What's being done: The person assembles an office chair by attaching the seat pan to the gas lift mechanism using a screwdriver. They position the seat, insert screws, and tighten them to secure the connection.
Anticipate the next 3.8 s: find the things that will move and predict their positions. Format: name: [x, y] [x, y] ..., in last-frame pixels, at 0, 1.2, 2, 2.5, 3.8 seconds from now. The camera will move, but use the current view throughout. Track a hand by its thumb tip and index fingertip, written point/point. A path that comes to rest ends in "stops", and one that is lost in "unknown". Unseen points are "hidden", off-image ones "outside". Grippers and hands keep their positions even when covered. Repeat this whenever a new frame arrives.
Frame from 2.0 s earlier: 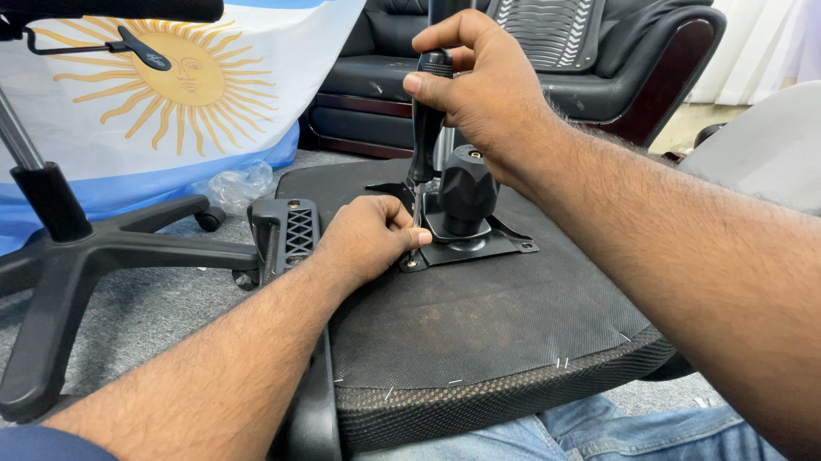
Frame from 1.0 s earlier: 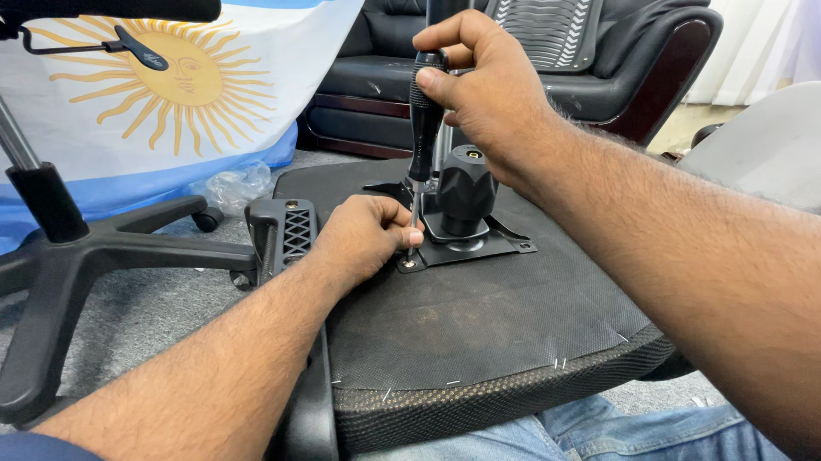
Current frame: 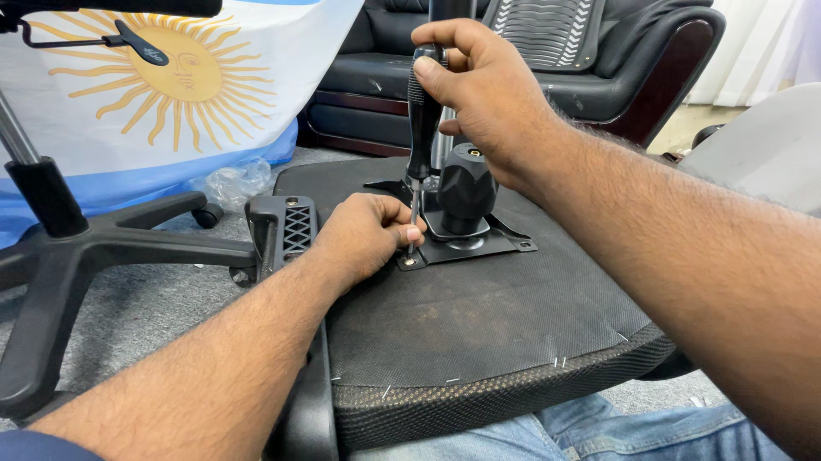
left hand: [420, 235]/[418, 231] [416, 224]/[411, 234] [416, 239]/[407, 233] [408, 240]/[398, 235] [412, 256]/[396, 253]
right hand: [420, 72]/[416, 42] [411, 95]/[423, 37] [415, 103]/[427, 46] [404, 232]/[404, 222] [407, 230]/[405, 230]

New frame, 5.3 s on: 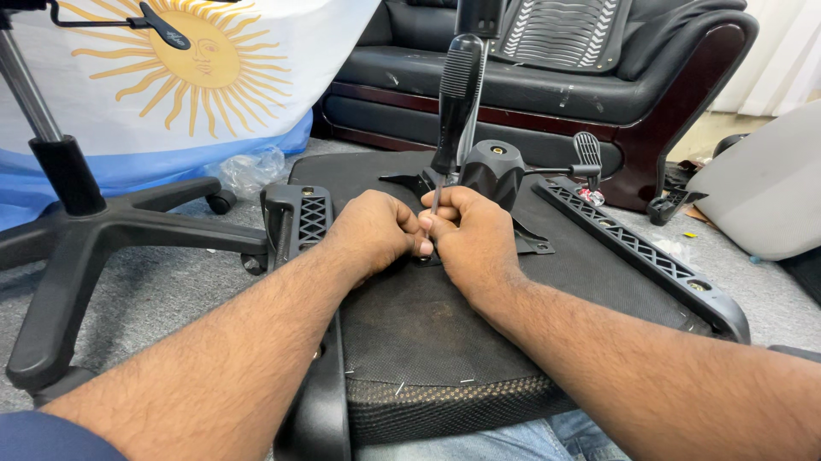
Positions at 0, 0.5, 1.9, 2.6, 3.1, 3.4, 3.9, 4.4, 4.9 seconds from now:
left hand: [430, 252]/[416, 248] [432, 253]/[420, 246] [438, 260]/[414, 251] [440, 262]/[409, 259] [439, 260]/[409, 256] [439, 258]/[413, 255] [435, 259]/[409, 259] stops

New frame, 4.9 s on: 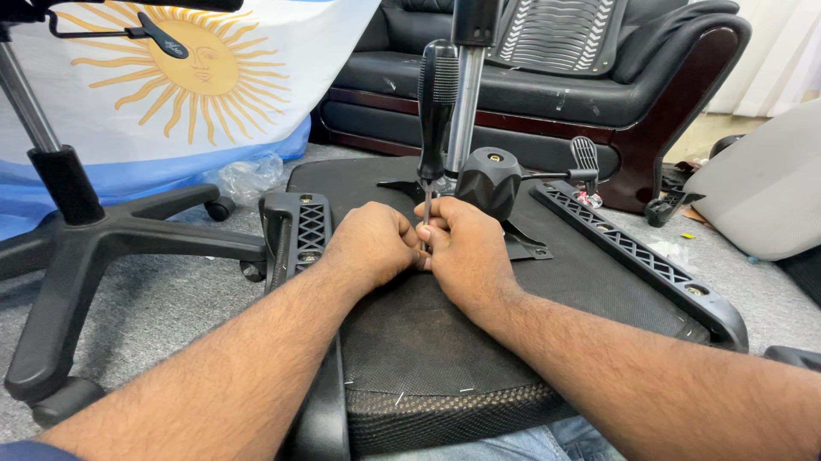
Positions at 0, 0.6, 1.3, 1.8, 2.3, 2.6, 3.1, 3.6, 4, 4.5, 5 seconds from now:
left hand: [432, 266]/[402, 266] [431, 264]/[407, 263] [427, 260]/[406, 264] [431, 263]/[409, 261] [427, 248]/[421, 248] [428, 252]/[418, 253] [432, 256]/[417, 256] [431, 256]/[419, 250] [430, 255]/[418, 249] [432, 249]/[418, 246] [432, 246]/[421, 244]
right hand: [423, 225]/[422, 211] [422, 226]/[425, 219] [421, 218]/[424, 205] [424, 220]/[425, 207] [425, 219]/[423, 203] [424, 221]/[425, 200] [424, 221]/[424, 208] [426, 183]/[431, 177] [420, 165]/[435, 147] [423, 148]/[439, 148] [440, 139]/[437, 116]

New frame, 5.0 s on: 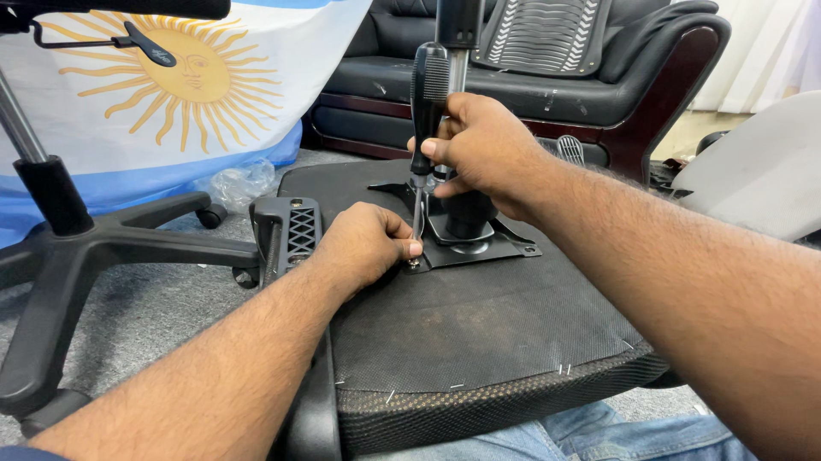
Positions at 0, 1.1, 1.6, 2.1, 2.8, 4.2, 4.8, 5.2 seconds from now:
right hand: [424, 142]/[422, 119] [427, 111]/[435, 41] [423, 118]/[430, 37] [419, 115]/[431, 32] [412, 114]/[435, 33] [429, 100]/[428, 33] [421, 97]/[429, 36] [422, 145]/[458, 60]

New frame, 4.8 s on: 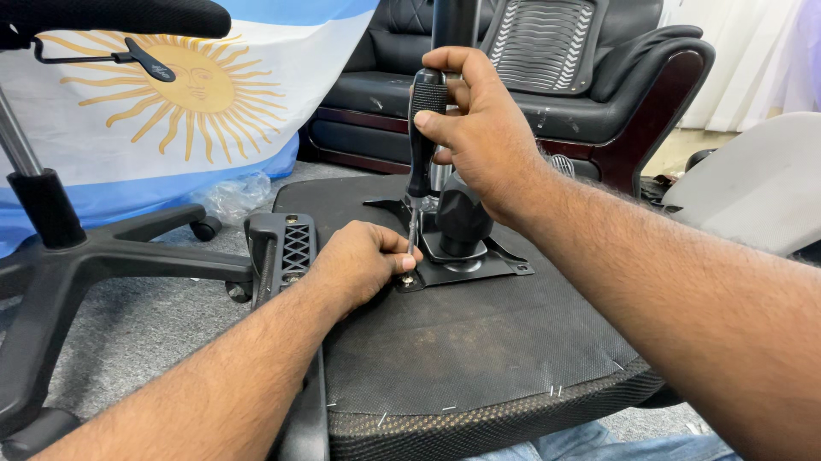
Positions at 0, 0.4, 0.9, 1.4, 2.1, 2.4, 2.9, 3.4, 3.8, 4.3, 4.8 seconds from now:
left hand: [414, 263]/[413, 258] [415, 265]/[409, 261] [418, 268]/[405, 263] [419, 266]/[398, 271] [411, 260]/[397, 265] [407, 264]/[397, 257] [408, 265]/[398, 262] [413, 268]/[402, 265] [422, 271]/[401, 269] [422, 264]/[414, 254] [420, 259]/[416, 260]
right hand: [419, 121]/[428, 62] [420, 165]/[456, 85] [419, 257]/[404, 247] [419, 260]/[403, 248] [403, 247]/[400, 250] [395, 240]/[401, 243] [402, 242]/[409, 239] [406, 240]/[413, 226] [417, 160]/[455, 113] [411, 115]/[436, 69] [423, 104]/[438, 69]

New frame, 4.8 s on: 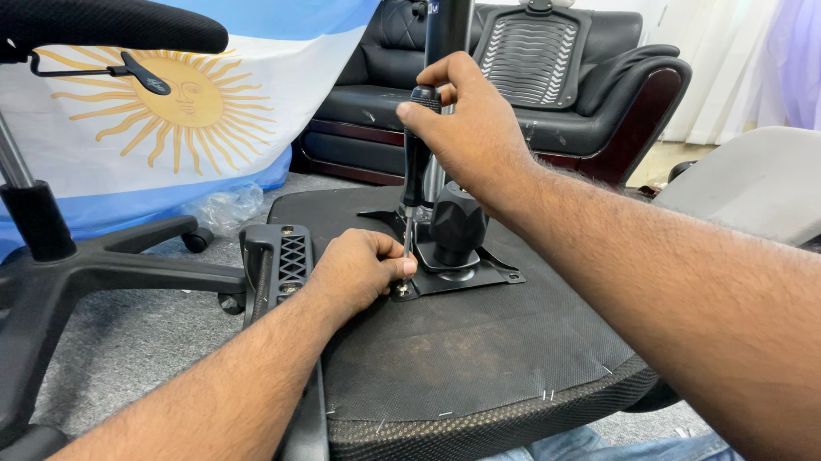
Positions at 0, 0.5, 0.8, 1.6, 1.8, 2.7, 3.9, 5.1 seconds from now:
right hand: [413, 117]/[426, 84] [430, 112]/[426, 80] [399, 119]/[421, 81] [418, 115]/[423, 79] [407, 113]/[422, 79] [409, 118]/[422, 79] [413, 126]/[429, 81] [416, 133]/[434, 80]

